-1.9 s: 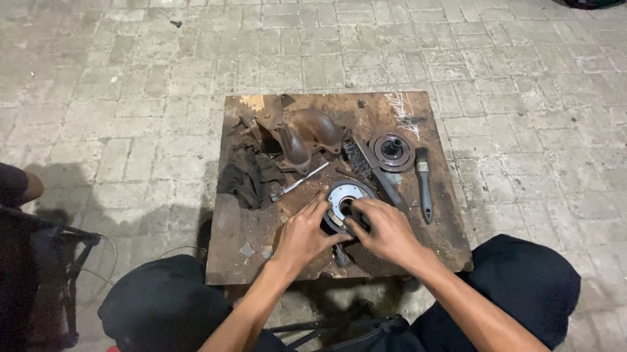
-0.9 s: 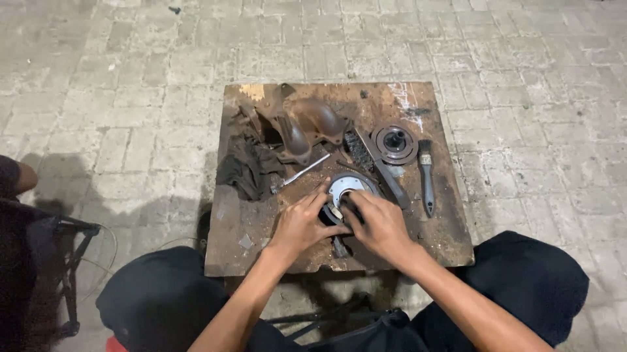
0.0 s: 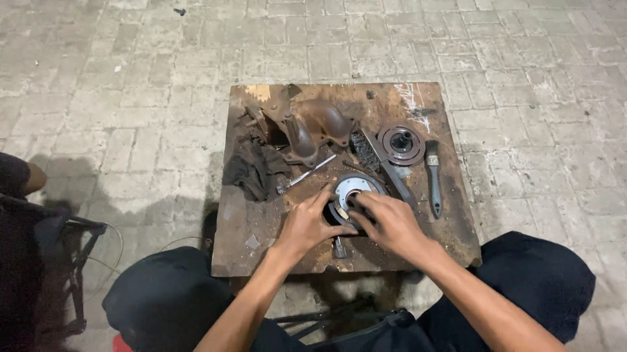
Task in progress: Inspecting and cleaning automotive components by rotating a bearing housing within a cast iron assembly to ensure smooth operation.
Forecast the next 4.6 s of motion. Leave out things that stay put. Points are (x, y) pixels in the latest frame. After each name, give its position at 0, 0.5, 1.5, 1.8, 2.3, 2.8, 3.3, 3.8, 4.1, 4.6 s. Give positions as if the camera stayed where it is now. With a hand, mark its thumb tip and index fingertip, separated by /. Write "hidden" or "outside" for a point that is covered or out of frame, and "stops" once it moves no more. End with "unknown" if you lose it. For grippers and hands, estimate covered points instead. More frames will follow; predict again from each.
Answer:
left hand: (357, 233)/(337, 195) (353, 230)/(332, 182) (351, 230)/(337, 193) (351, 229)/(336, 191) (352, 227)/(336, 192) (354, 231)/(337, 191) (353, 230)/(336, 191) (354, 232)/(336, 194) (350, 231)/(337, 193) (357, 233)/(341, 191)
right hand: (354, 213)/(357, 208) (346, 204)/(346, 196) (354, 211)/(353, 203) (349, 211)/(350, 203) (351, 209)/(353, 204) (347, 200)/(350, 200) (348, 207)/(351, 207) (356, 212)/(358, 207) (357, 215)/(352, 210) (382, 206)/(388, 190)

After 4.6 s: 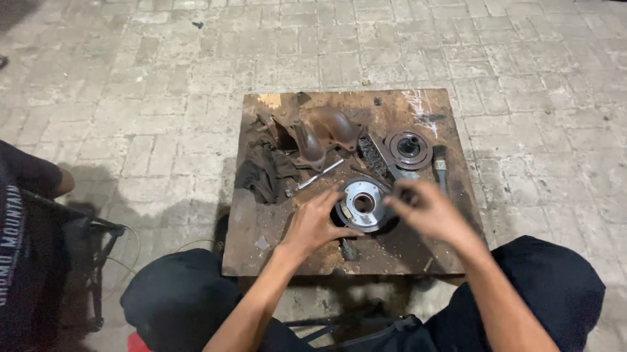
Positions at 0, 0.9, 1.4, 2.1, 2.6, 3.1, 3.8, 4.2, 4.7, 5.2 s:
left hand: (363, 233)/(347, 193) (359, 235)/(347, 183) (361, 238)/(349, 183) (359, 237)/(350, 182) (351, 230)/(347, 180) (350, 228)/(346, 178) (349, 231)/(349, 181) (352, 231)/(348, 180) stops
right hand: (387, 206)/(393, 192) (354, 213)/(358, 208) (365, 217)/(366, 206) (357, 218)/(361, 215) (352, 205)/(361, 207) (351, 200)/(364, 195) (352, 203)/(365, 203) (351, 205)/(362, 210) (350, 211)/(362, 212) (347, 204)/(356, 205)

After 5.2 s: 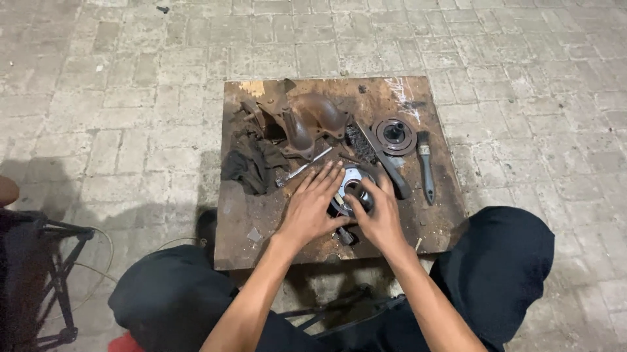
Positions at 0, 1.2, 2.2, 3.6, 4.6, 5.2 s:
right hand: (344, 195)/(353, 196) (350, 201)/(358, 199) (354, 207)/(355, 199) (347, 201)/(353, 203) (341, 187)/(348, 185) (344, 207)/(347, 207)

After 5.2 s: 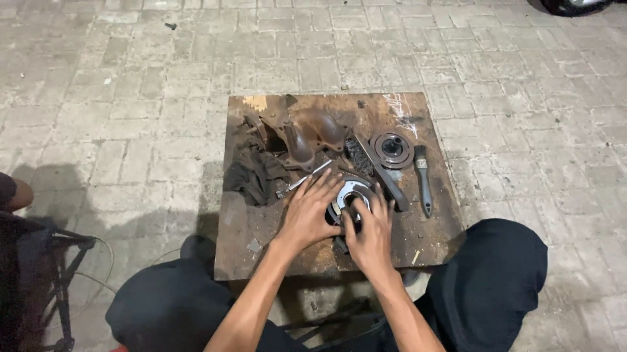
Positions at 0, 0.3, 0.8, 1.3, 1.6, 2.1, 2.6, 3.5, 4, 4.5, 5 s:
right hand: (344, 215)/(348, 216) (344, 211)/(346, 214) (345, 215)/(348, 216) (342, 199)/(347, 199) (345, 210)/(349, 211) (342, 202)/(348, 203) (342, 203)/(347, 202) (350, 212)/(353, 213) (354, 224)/(363, 192) (349, 211)/(348, 197) (347, 215)/(345, 203)

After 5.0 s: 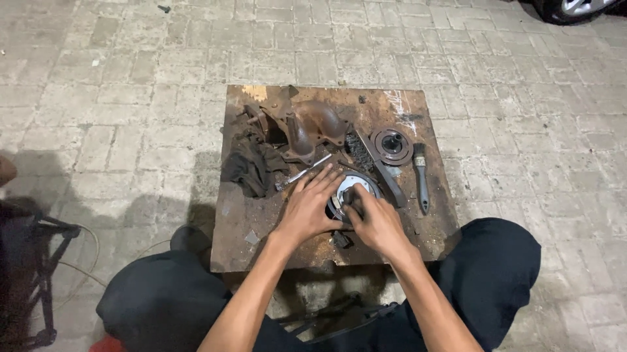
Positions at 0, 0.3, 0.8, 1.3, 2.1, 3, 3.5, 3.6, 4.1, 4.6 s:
left hand: (342, 224)/(344, 175) (347, 226)/(344, 175) (345, 226)/(346, 177) (350, 227)/(345, 176) (346, 226)/(348, 176) (347, 227)/(346, 175) (353, 231)/(345, 177) stops
right hand: (349, 212)/(347, 201) (347, 205)/(349, 192) (351, 207)/(350, 199) (349, 208)/(350, 193) (349, 209)/(352, 195) (350, 209)/(353, 194) (374, 203)/(378, 180) (378, 205)/(377, 192) (358, 198)/(347, 180) (358, 208)/(356, 186)

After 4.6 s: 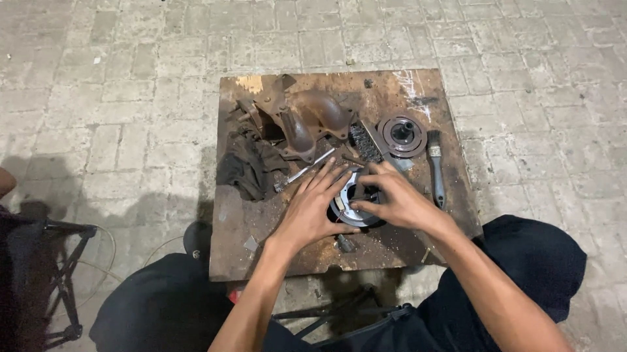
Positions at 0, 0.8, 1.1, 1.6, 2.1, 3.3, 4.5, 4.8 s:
right hand: (360, 209)/(358, 184) (365, 218)/(354, 200) (374, 211)/(370, 208) (364, 227)/(354, 223) (365, 222)/(353, 215) (363, 210)/(353, 207) (363, 216)/(348, 211) (363, 220)/(348, 217)

